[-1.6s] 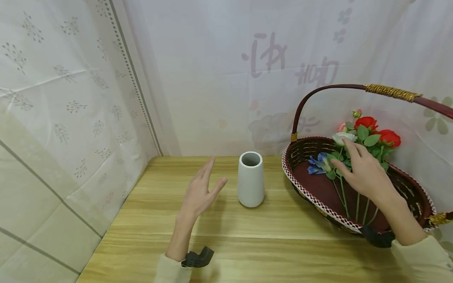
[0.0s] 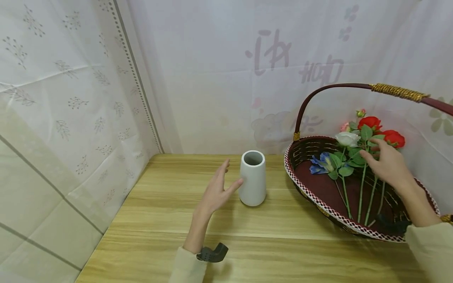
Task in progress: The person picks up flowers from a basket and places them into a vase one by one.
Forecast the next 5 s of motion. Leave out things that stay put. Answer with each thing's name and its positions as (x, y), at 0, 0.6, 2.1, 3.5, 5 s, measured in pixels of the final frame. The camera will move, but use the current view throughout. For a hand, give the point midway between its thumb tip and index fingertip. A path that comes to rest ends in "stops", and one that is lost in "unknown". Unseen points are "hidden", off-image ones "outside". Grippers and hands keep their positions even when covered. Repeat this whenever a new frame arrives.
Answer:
red rose with leafy stem: (366, 161) (366, 161) hidden (366, 154) (366, 143)
left hand: (230, 169) (235, 170) (244, 169) (248, 169) (248, 169)

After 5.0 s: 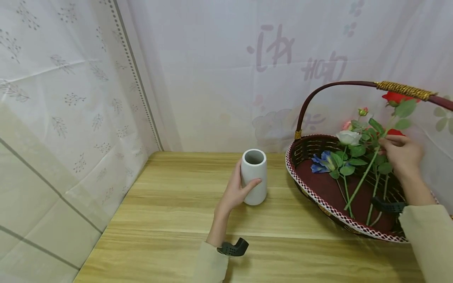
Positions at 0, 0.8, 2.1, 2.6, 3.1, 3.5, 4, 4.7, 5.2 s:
red rose with leafy stem: (380, 144) (370, 139) (335, 141) (323, 141) (311, 136) (304, 129) (294, 121) (283, 104) (271, 92)
right hand: (377, 138) (369, 132) (328, 144) (316, 146) (307, 139) (299, 131) (288, 124) (277, 109) (265, 96)

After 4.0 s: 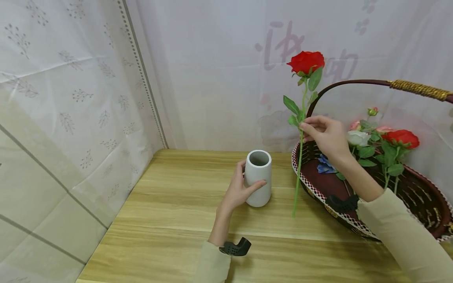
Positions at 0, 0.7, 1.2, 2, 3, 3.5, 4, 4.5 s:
red rose with leafy stem: (302, 120) (292, 103) (279, 91) (268, 69) (255, 82) (251, 94) (250, 105) (247, 115)
right hand: (297, 123) (286, 108) (273, 94) (261, 71) (248, 86) (246, 99) (244, 110) (242, 120)

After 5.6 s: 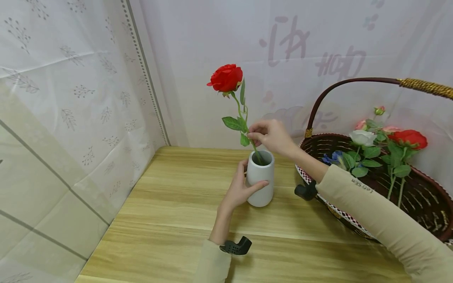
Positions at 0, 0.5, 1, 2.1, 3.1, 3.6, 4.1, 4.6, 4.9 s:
red rose with leafy stem: (248, 131) (248, 135) (247, 140) (247, 141) (246, 136) stops
right hand: (243, 135) (243, 140) (244, 145) (246, 147) (254, 150) (260, 152) (269, 159) (289, 159) (305, 154)

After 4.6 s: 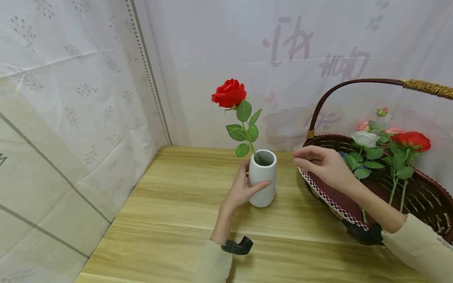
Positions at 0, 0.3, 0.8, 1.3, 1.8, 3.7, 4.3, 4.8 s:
right hand: (291, 159) (307, 154) (331, 149) (345, 149) (358, 151) unknown

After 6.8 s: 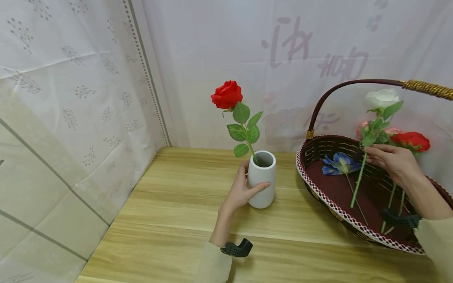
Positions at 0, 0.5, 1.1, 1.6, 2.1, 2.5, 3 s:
white rose with leafy stem: hidden (361, 146) (349, 152) (336, 153) (328, 150) (321, 140) (315, 126)

